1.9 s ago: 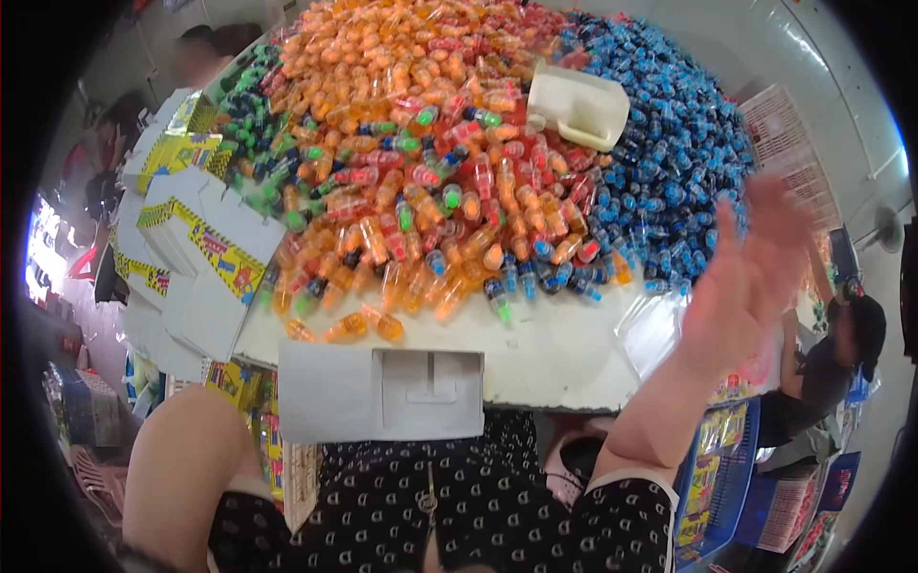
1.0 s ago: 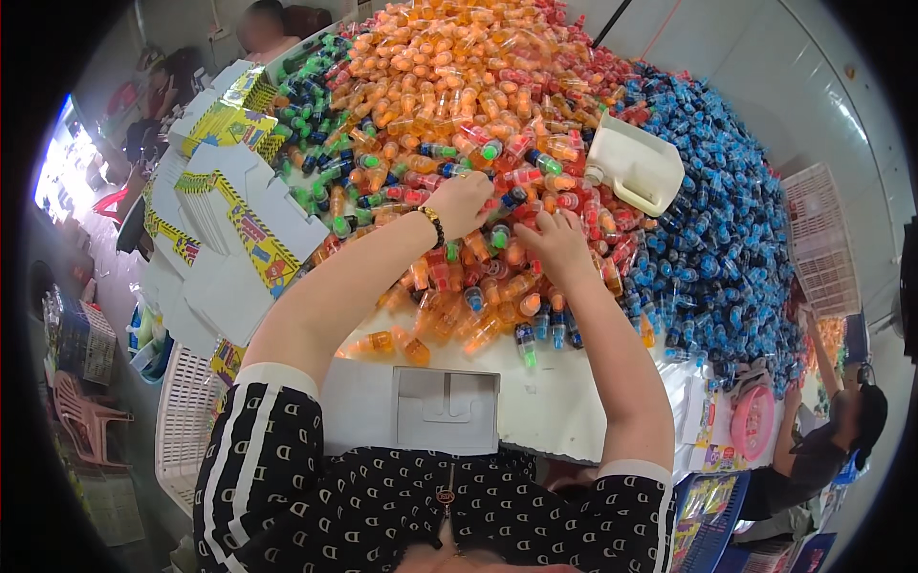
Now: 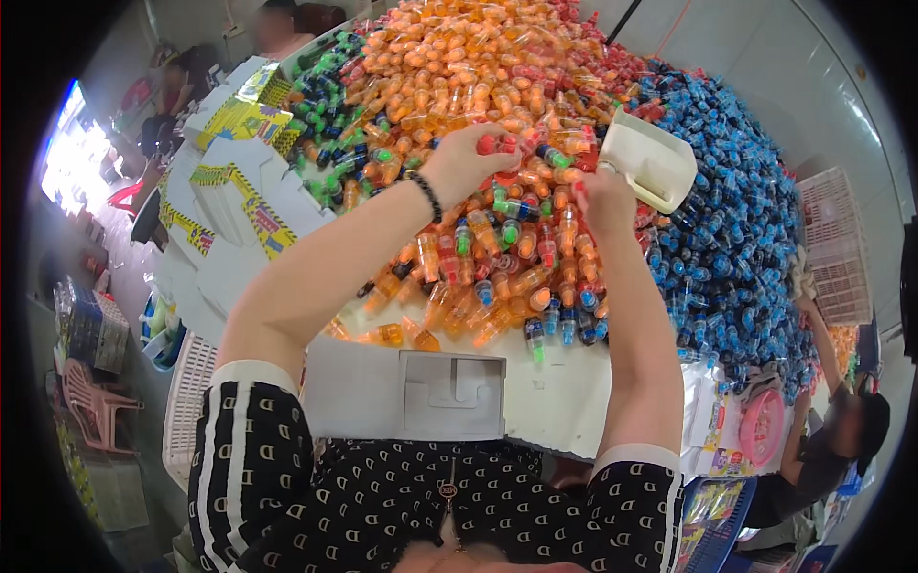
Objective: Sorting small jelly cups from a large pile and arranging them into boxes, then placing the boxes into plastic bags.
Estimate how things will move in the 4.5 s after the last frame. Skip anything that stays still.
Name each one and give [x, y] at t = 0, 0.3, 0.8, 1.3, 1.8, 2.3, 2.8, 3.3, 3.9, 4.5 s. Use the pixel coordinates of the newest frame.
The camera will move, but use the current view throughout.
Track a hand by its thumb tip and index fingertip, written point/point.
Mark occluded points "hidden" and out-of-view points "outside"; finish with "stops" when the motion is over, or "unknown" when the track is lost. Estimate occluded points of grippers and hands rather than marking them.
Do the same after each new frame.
bunch of red jelly bottles: [498, 146] [431, 306] [421, 432] [441, 442] [413, 437] stops
bunch of red jelly bottles: [582, 192] [537, 293] [460, 443] stops
bunch of green-capped and red jelly bottles: hidden hidden hidden hidden hidden [462, 241] [470, 245] [478, 227] [439, 252] [434, 427]
bunch of green-capped jelly bottles: hidden hidden hidden hidden hidden [512, 225] [534, 220] [515, 181] [525, 220] [466, 425]
left hand: [513, 161]/[503, 150] [445, 312]/[453, 292] [433, 460]/[446, 442] [434, 439]/[450, 433] [438, 284]/[450, 268] [447, 248]/[458, 237] [449, 261]/[464, 255] [455, 250]/[468, 236] [440, 250]/[441, 234] [426, 440]/[438, 424]
right hand: [587, 192]/[588, 187] [552, 293]/[557, 276] [472, 461]/[460, 444] [472, 465]/[469, 439] [535, 347]/[530, 331] [517, 230]/[518, 212] [532, 213]/[536, 205] [516, 193]/[514, 187] [520, 226]/[525, 210] [468, 437]/[465, 417]

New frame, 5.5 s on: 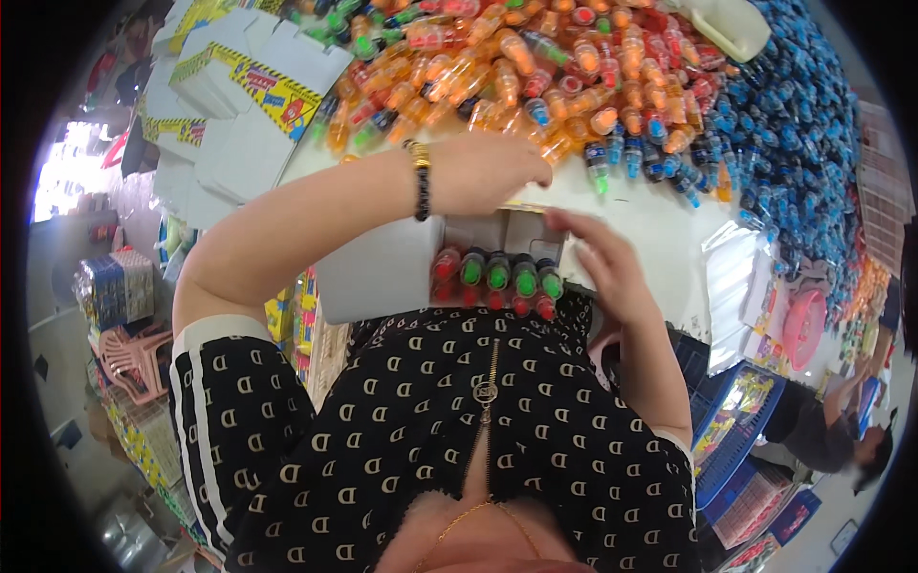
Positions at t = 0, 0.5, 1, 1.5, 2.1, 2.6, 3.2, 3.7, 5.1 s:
bunch of blue and orange jelly bottles: hidden hidden [619, 158] [624, 153] [590, 180] [550, 197] [483, 264] [483, 263] [464, 247]
bunch of blue jelly bottles: hidden [659, 170] [657, 206] [662, 201] [639, 211] [602, 239] [531, 263] [519, 268] [529, 256]
left hand: [513, 194]/[533, 182] [548, 176]/[569, 172] [601, 179]/[612, 174] [626, 169]/[632, 154] [599, 174]/[582, 172] [559, 197]/[549, 184] [485, 279]/[498, 250] [474, 281]/[487, 253] [545, 108]/[553, 104]
right hand: [576, 246]/[557, 220] [686, 170]/[697, 150] [656, 223]/[674, 206] [671, 227]/[670, 204] [636, 186]/[640, 169] [596, 229]/[593, 201] [533, 283]/[521, 245] [523, 281]/[509, 238] [588, 67]/[587, 51]

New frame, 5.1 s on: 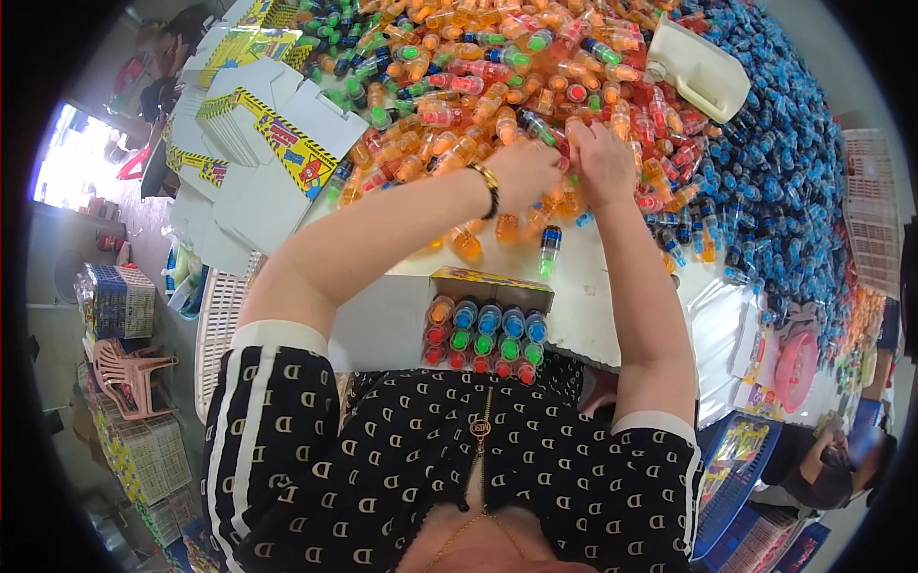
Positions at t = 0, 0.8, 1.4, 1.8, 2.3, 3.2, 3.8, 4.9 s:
yellow cardboard display box: [480, 327] [480, 327] [480, 327] [480, 327] [472, 319] [477, 316] [504, 308] [497, 314]
bunch of orange jelly bottles: [545, 175] [516, 135] [505, 223] [462, 285] [453, 281] hidden hidden hidden
bunch of orange jelly bottles: [579, 143] [607, 260] [542, 302] [504, 289] [502, 286] hidden hidden hidden
clear plastic bag: [717, 337] [717, 337] [717, 337] [717, 337] [717, 337] [716, 328] [723, 326] [488, 198]
left hand: [541, 184]/[548, 179] [531, 110]/[524, 102] [525, 228]/[526, 204] [472, 292]/[473, 271] [444, 276]/[429, 274] [470, 348]/[488, 296] [494, 340]/[516, 294] [419, 181]/[432, 155]
right hand: [581, 143]/[580, 128] [612, 263]/[621, 243] [564, 311]/[556, 285] [505, 300]/[492, 277] [524, 296]/[510, 259] [701, 348]/[703, 353] [726, 354]/[727, 357] [539, 208]/[540, 186]

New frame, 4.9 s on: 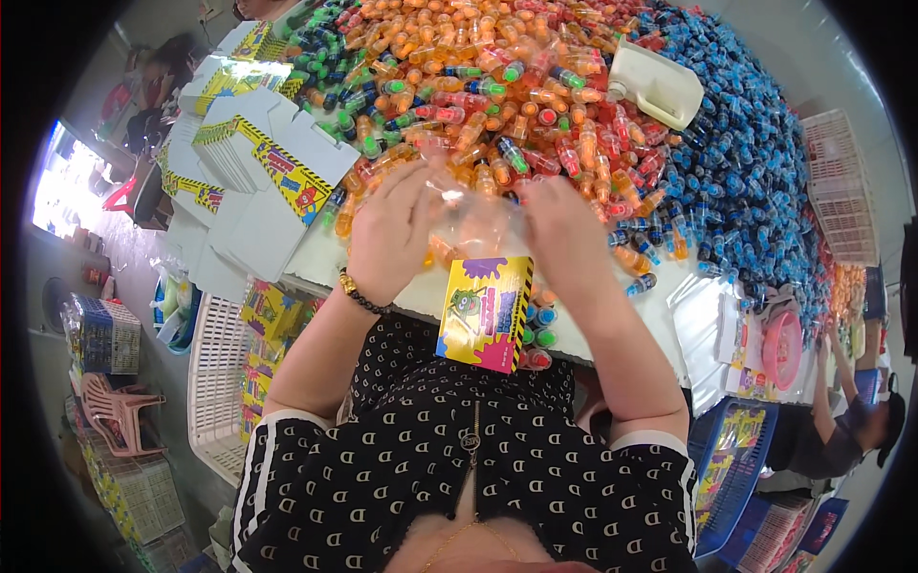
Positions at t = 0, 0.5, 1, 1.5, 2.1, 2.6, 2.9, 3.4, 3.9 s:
yellow cardboard display box: [491, 314] [491, 314] [491, 314] [497, 338] [495, 336] [494, 328] [495, 313] [504, 317] [505, 315]
clear plastic bag: [480, 208] [505, 176] [506, 211] [501, 226] [516, 235] [516, 227] [519, 225] [521, 223] [518, 230]
left hand: [420, 194]/[430, 172] [428, 250]/[434, 245] [447, 271]/[448, 266] [445, 285]/[443, 282] [444, 300]/[441, 291] [444, 288]/[444, 280] [443, 288]/[445, 279] [470, 347]/[495, 303] [471, 347]/[496, 305]
right hand: [524, 214]/[524, 194] [584, 272]/[570, 256] [564, 296]/[562, 283] [550, 310]/[556, 305] [567, 328]/[569, 316] [548, 333]/[553, 303] [521, 358]/[508, 330] [562, 337]/[561, 311] [564, 310]/[568, 299]

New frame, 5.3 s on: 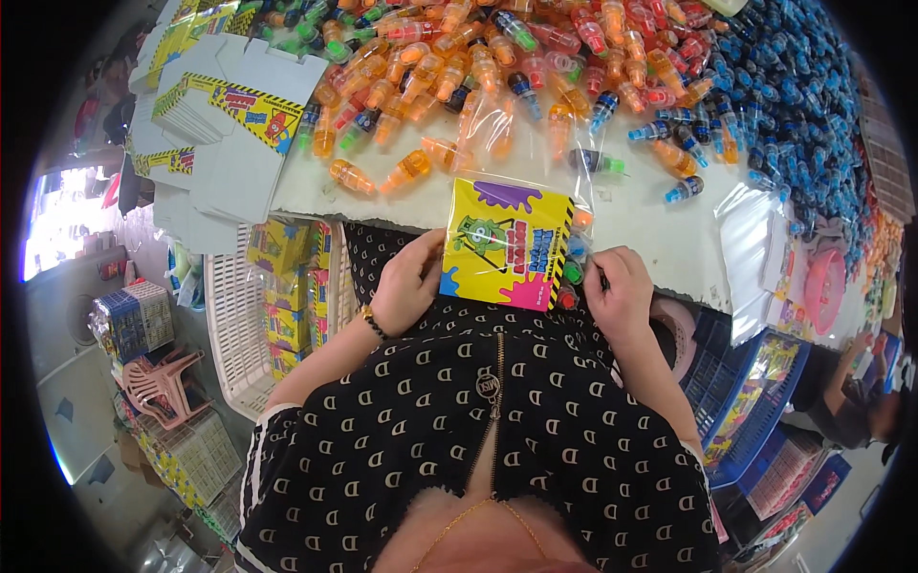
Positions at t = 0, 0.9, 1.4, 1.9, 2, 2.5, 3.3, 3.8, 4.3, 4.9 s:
yellow cardboard display box: [512, 245] [515, 248] [516, 248] [523, 253] [510, 249] [520, 236] [507, 236] [534, 233] stops
clear plastic bag: [524, 165] [515, 188] [518, 215] [563, 226] [560, 183] [600, 331] hidden hidden hidden hidden
clear plastic bag: [747, 258] [747, 258] [747, 258] [747, 258] [747, 258] [747, 258] [747, 258] [749, 249] [746, 235] [534, 83]
left hand: [444, 263]/[449, 247] [448, 246]/[447, 243] [429, 251]/[433, 245] [542, 286]/[570, 240] [528, 283]/[550, 226] [509, 270]/[539, 218] [499, 272]/[515, 218] [527, 266]/[554, 219] [548, 215]/[578, 156] [439, 100]/[449, 59]
right hand: [589, 270]/[595, 264] [584, 280]/[587, 268] [592, 307]/[594, 296] [571, 186]/[569, 176] [606, 158]/[605, 148] [616, 348]/[615, 347] [674, 316]/[675, 313] [730, 262]/[733, 267] [750, 207]/[754, 208] [629, 126]/[642, 117]

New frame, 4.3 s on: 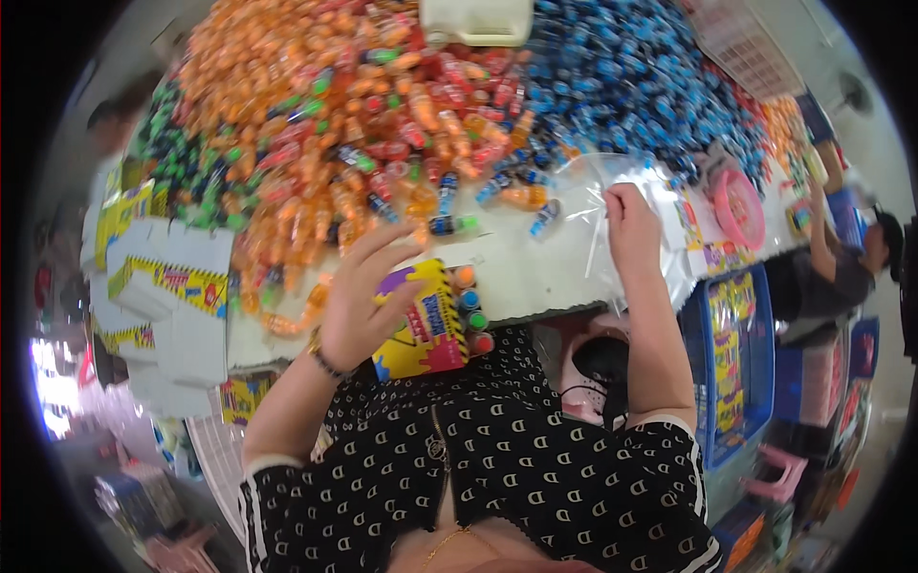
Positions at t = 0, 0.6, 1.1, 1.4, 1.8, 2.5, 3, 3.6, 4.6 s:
yellow cardboard display box: [423, 318] [423, 318] [423, 318] [423, 318] [425, 315] [431, 346] [416, 341] [416, 333] [406, 336]
clear plastic bag: [614, 222] [373, 198] [394, 236] [406, 228] [409, 225] [401, 247] [399, 248] [405, 245] [397, 263]
left hand: [415, 294]/[415, 241] [313, 239]/[308, 205] [339, 283]/[339, 278] [365, 283]/[364, 283] [373, 294]/[370, 285] [370, 317]/[369, 318] [369, 337]/[364, 324] [374, 343]/[373, 334] [366, 369]/[363, 357]
right hand: [607, 197]/[612, 195] [465, 194]/[472, 181] [504, 252]/[494, 241] [496, 265]/[493, 251] [490, 271]/[489, 261] [481, 291]/[485, 284] [492, 310]/[487, 301] [495, 329]/[494, 320] [496, 334]/[491, 331]

